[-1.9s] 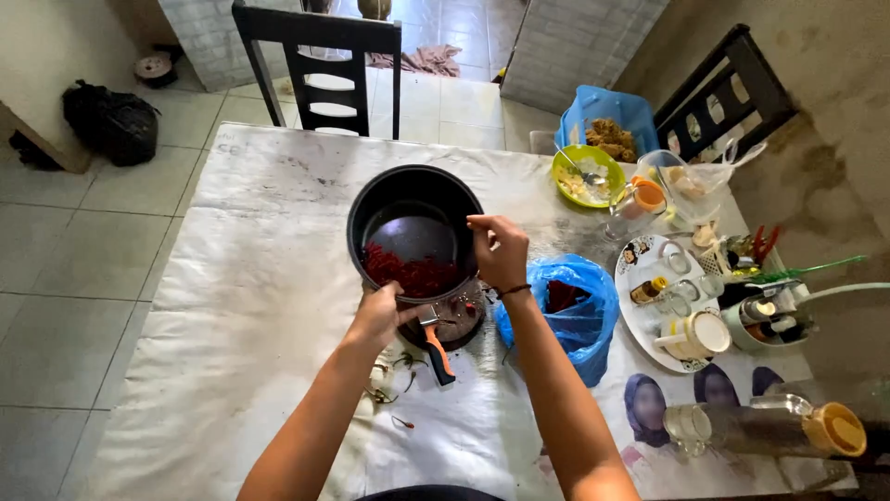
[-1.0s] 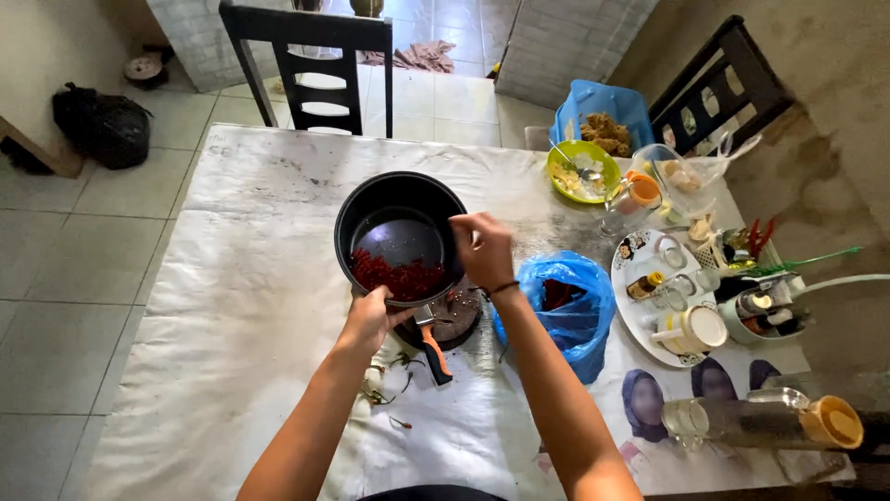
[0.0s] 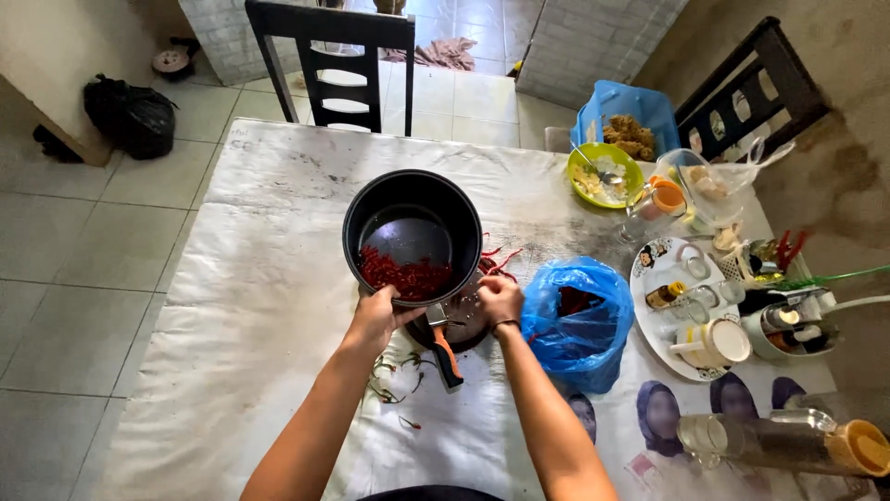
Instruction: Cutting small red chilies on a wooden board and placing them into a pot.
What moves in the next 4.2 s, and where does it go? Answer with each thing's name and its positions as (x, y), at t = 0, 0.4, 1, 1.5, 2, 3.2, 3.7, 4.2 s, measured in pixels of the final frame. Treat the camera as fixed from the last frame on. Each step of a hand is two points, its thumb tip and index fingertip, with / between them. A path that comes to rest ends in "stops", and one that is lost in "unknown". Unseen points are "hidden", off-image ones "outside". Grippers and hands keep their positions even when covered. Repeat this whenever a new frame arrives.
left hand: (396, 287)/(409, 280) (413, 285)/(421, 273) (395, 283)/(407, 280) (395, 289)/(411, 289) (403, 287)/(415, 282) (388, 282)/(390, 265) (382, 280)/(381, 264) (387, 279)/(397, 272)
right hand: (484, 286)/(481, 280) (477, 224)/(476, 207) (467, 285)/(466, 272) (486, 278)/(487, 279) (465, 302)/(465, 301) (455, 289)/(455, 281) (497, 258)/(498, 256) (482, 213)/(479, 207)

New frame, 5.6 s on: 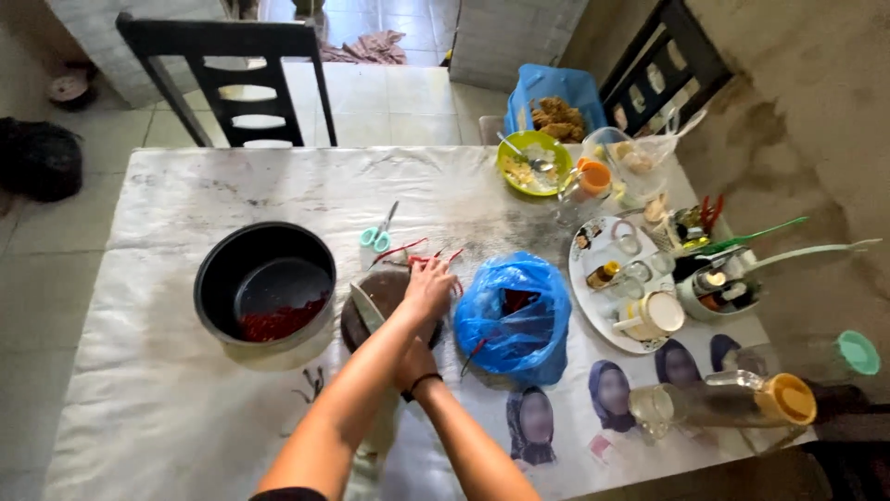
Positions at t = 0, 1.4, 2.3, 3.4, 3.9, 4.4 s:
knife with orange and black handle: (371, 315) (399, 320) (399, 309) (407, 314) (392, 323) (388, 297)
left hand: (446, 291)/(451, 283) (371, 360)/(383, 350) (383, 322)/(390, 320) (376, 322)/(384, 313) stops
right hand: (377, 361)/(385, 351) (412, 351)/(411, 324) (410, 353)/(408, 312) (418, 352)/(415, 314) (406, 378)/(400, 331) (395, 338)/(395, 296)

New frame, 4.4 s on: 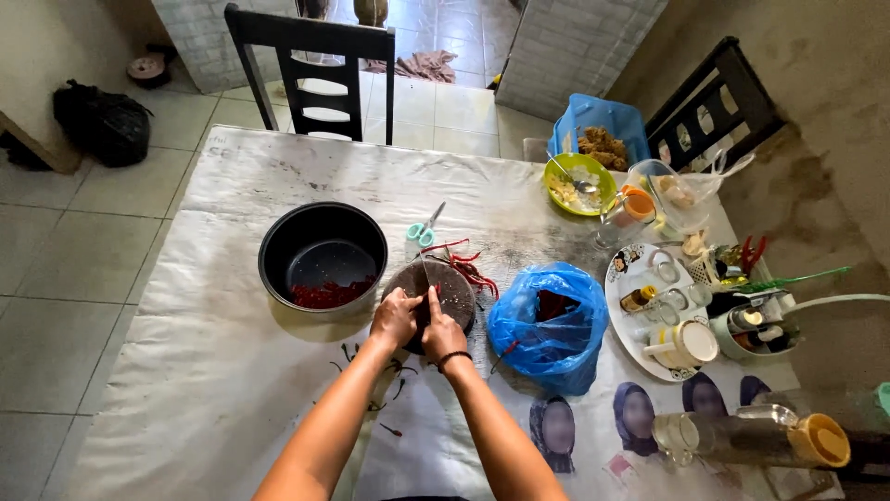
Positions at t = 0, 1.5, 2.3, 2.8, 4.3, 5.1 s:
knife with orange and black handle: (428, 284) (445, 315) (428, 303) (443, 301) (425, 313) (418, 310)
left hand: (416, 309)/(422, 298) (416, 313)/(417, 311) (414, 313)/(418, 306) (416, 308)/(415, 303) (414, 306)/(403, 295) (411, 330)/(405, 319)
right hand: (429, 325)/(435, 284) (448, 348)/(451, 308) (427, 352)/(430, 307) (445, 342)/(451, 300) (433, 373)/(436, 325) (419, 347)/(423, 303)

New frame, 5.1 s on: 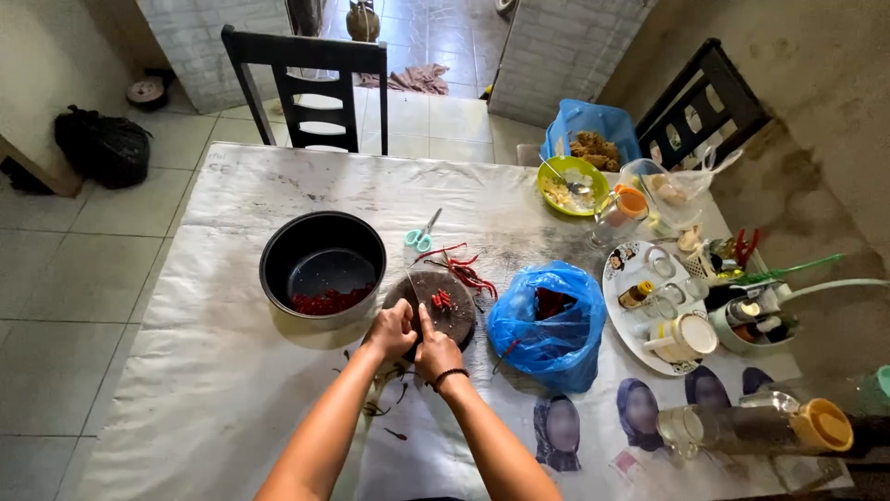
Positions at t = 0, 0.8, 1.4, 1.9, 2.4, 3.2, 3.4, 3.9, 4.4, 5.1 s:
handful of cut red chili pieces: (442, 299) (442, 299) (446, 303) (448, 305) (445, 305) (444, 315) (445, 318) (450, 315) stops
left hand: (413, 329)/(407, 318) (420, 321)/(412, 312) (438, 308)/(449, 296) (438, 308)/(443, 309) (437, 306)/(444, 300) (438, 312)/(441, 314) (438, 311)/(441, 314) (440, 316)/(444, 311) (449, 319)/(451, 309) (445, 318)/(447, 316)
right hand: (422, 345)/(424, 301) (468, 354)/(463, 344) (472, 366)/(474, 366) (453, 309)/(455, 306) (447, 311)/(445, 306) (446, 315)/(447, 315) (448, 318)/(449, 316) stops

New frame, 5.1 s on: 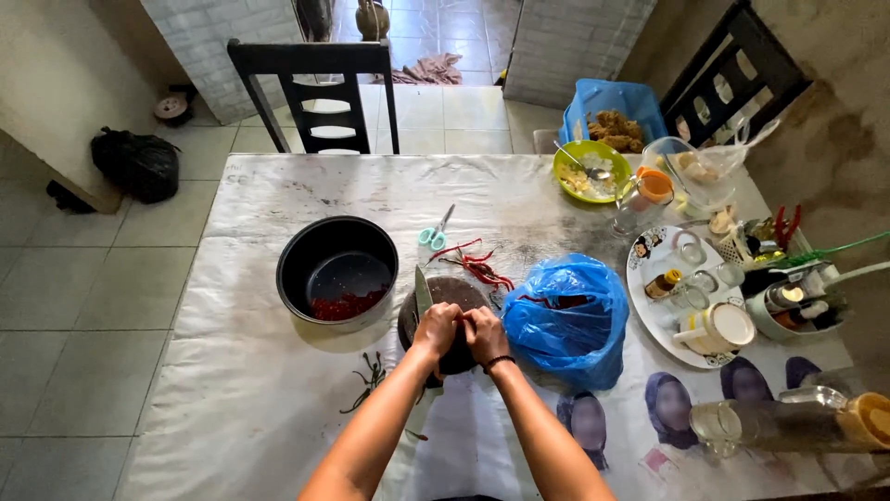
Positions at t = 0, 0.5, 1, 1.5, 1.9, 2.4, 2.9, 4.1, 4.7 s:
handful of cut red chili pieces: (462, 316) (462, 312) (408, 257) (368, 259) (365, 246) (360, 249) (339, 275) (345, 281) hidden
left hand: (456, 318)/(459, 316) (458, 311)/(457, 309) (403, 257)/(403, 254) (344, 265)/(341, 259) (332, 274)/(333, 268) (331, 275)/(332, 270) (332, 277)/(333, 268) (340, 281)/(331, 257) (345, 278)/(332, 262)
right hand: (464, 319)/(463, 317) (466, 316)/(464, 312) (413, 261)/(412, 256) (373, 253)/(371, 248) (367, 237)/(363, 235) (361, 242)/(358, 240) (343, 272)/(344, 267) (353, 283)/(350, 278) (357, 280)/(362, 281)

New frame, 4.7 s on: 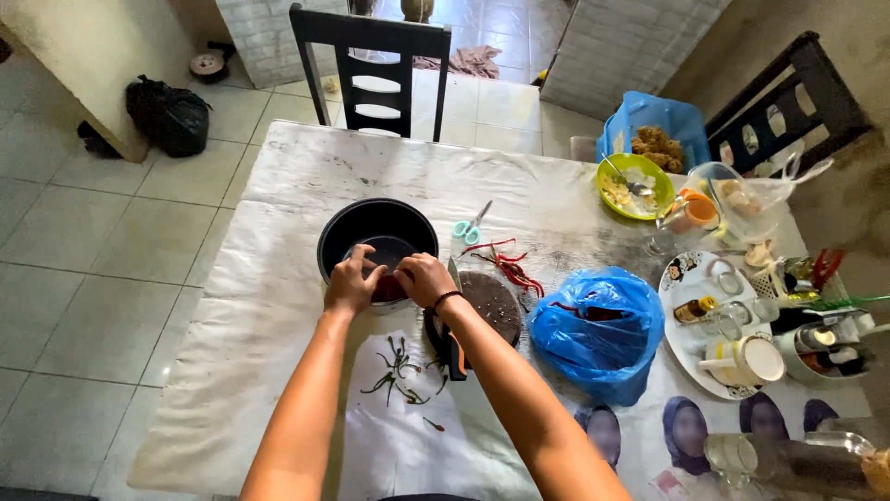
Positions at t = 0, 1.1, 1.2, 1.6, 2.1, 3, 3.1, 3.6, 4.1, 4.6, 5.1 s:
curved red chili: hidden (506, 260) (508, 250) (521, 246) (491, 269) (479, 279) (479, 279) (488, 276) (472, 279) (464, 283) (465, 265)
left hand: (383, 268)/(372, 250) (387, 270)/(382, 255) (406, 266)/(401, 251) (493, 287)/(486, 283) (487, 273)/(490, 268) (477, 276)/(471, 279) (478, 275)/(473, 276) (481, 274)/(476, 274) (470, 277)/(475, 270) (459, 284)/(457, 279) (462, 268)/(460, 265)
right hand: (396, 272)/(400, 273) (514, 258)/(515, 255) (520, 248)/(521, 244) (519, 258)/(525, 234) (497, 271)/(494, 262) (480, 278)/(482, 276) (481, 278)/(484, 278) (508, 269)/(508, 271) (490, 288)/(491, 288) (465, 338)/(478, 312) (462, 370)/(466, 342)

